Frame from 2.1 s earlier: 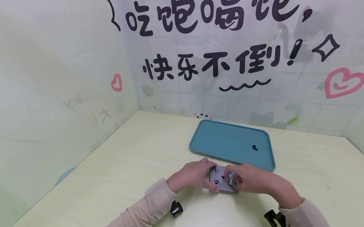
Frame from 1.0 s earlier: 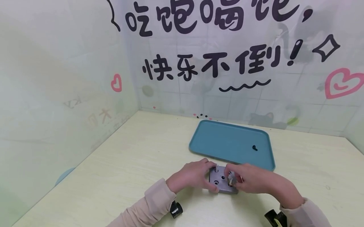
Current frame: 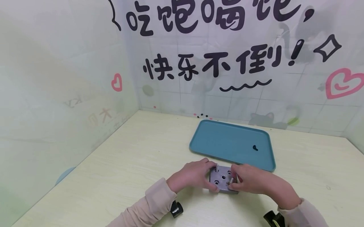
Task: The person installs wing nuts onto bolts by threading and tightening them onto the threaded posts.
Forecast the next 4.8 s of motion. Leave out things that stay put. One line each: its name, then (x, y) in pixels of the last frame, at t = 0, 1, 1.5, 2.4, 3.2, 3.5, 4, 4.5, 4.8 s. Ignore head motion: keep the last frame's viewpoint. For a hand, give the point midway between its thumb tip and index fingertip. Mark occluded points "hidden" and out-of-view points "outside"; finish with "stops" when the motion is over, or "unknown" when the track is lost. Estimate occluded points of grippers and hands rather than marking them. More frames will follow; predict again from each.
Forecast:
gray metal block with threaded posts: (224, 180) (224, 181) (224, 181) (224, 181) (229, 182) (235, 185) (246, 187) stops
silver wing nut: (231, 180) (231, 181) (232, 181) (232, 183) (256, 185) stops
left hand: (212, 178) (212, 177) (212, 178) (212, 178) (218, 178) (222, 162) (244, 150) (250, 151) (250, 151)
right hand: (226, 184) (226, 182) (226, 186) (225, 186) (224, 190) (231, 193) (245, 198) (244, 198) (241, 196)

